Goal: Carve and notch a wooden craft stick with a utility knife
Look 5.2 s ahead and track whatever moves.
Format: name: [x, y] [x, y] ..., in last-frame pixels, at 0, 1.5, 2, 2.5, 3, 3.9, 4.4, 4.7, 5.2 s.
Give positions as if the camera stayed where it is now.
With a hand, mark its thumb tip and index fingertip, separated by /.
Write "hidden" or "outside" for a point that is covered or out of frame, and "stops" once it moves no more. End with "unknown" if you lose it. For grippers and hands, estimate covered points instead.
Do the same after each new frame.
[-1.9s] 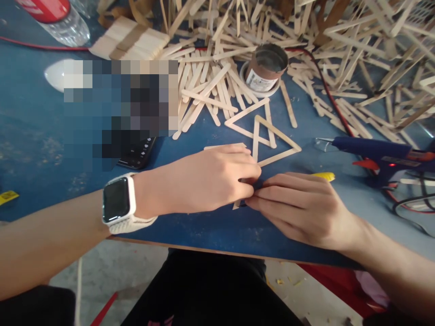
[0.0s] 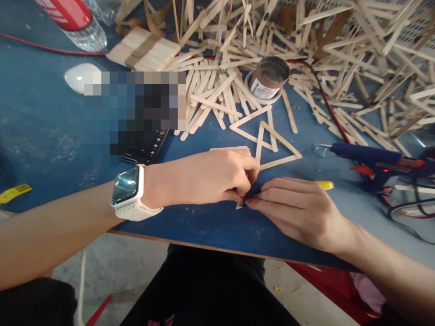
right hand: [258, 205]/[249, 205] [260, 205]/[247, 204] [256, 206]/[246, 204] [265, 208]/[252, 205] [273, 207]/[257, 205] [268, 210]/[254, 206] [265, 209]/[249, 204] [268, 207]/[253, 204] [273, 203]/[259, 205]

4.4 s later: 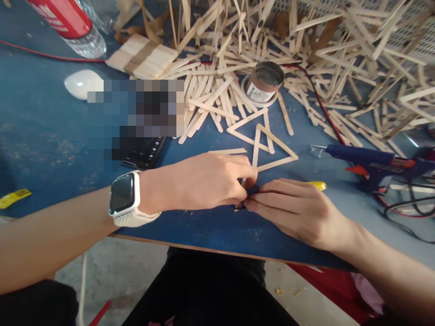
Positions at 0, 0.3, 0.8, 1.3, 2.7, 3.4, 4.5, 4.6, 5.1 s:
yellow utility knife: [317, 186] [320, 184] [324, 180] [319, 174] [317, 174] [320, 172] [318, 177] stops
left hand: [245, 199]/[234, 203] [246, 199]/[235, 204] [244, 202]/[237, 205] [244, 202]/[237, 205] [246, 202]/[237, 207] [242, 191]/[242, 193] [244, 187]/[240, 197] [241, 187]/[238, 197] [245, 192]/[247, 197]
right hand: [263, 211]/[247, 206] [265, 208]/[251, 206] [271, 204]/[257, 206] [273, 206]/[255, 203] [264, 202]/[250, 204] [266, 202]/[251, 203] [259, 205]/[247, 206] stops

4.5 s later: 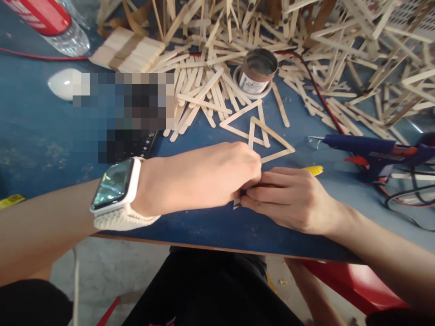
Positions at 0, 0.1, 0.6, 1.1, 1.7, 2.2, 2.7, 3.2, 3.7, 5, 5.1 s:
left hand: [239, 183]/[234, 194] [236, 183]/[232, 194] [240, 189]/[242, 193] [238, 189]/[243, 195] [239, 193]/[243, 192] [238, 193]/[241, 194] unknown
right hand: [254, 202]/[242, 203] [252, 201]/[243, 202] [252, 201]/[243, 202] [251, 201]/[248, 203] [264, 199]/[253, 202] [262, 197]/[251, 200] [257, 197]/[249, 202] [256, 199]/[248, 201] [258, 203]/[247, 206] [254, 203]/[247, 207] [254, 203]/[247, 206]

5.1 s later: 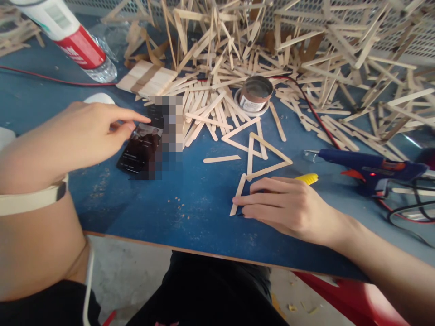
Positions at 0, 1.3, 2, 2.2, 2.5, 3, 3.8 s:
left hand: [133, 125]/[142, 122] [203, 154]/[211, 157] [242, 200]/[246, 200] [242, 202]/[250, 200] [242, 202]/[251, 198] [238, 202]/[248, 198] [239, 200]/[235, 210]
right hand: [252, 211]/[246, 214] [253, 212]/[246, 214] [256, 208]/[248, 211] [256, 209]/[247, 210] [257, 208]/[248, 210] [254, 209]/[246, 211] [259, 204]/[248, 208]

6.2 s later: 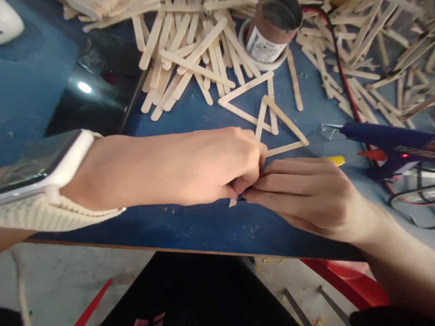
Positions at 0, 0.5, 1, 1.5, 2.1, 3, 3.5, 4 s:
yellow utility knife: [334, 161] [342, 165] [331, 167] [334, 164] [331, 170] [338, 165] stops
right hand: [263, 197]/[251, 201] [261, 197]/[250, 203] [250, 199]/[245, 202] [253, 198]/[250, 202] [259, 205]/[249, 210] [268, 202]/[253, 203] stops

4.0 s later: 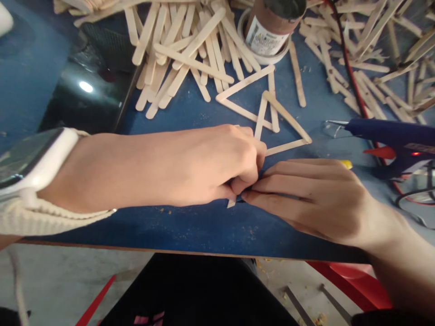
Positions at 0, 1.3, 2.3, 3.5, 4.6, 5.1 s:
yellow utility knife: [345, 165] [343, 172] [346, 166] [355, 162] [343, 172] [241, 202]
right hand: [268, 205]/[250, 204] [257, 204]/[245, 205] [256, 200]/[250, 201] [266, 197]/[256, 202] [250, 202]/[244, 207] [264, 201]/[254, 202]

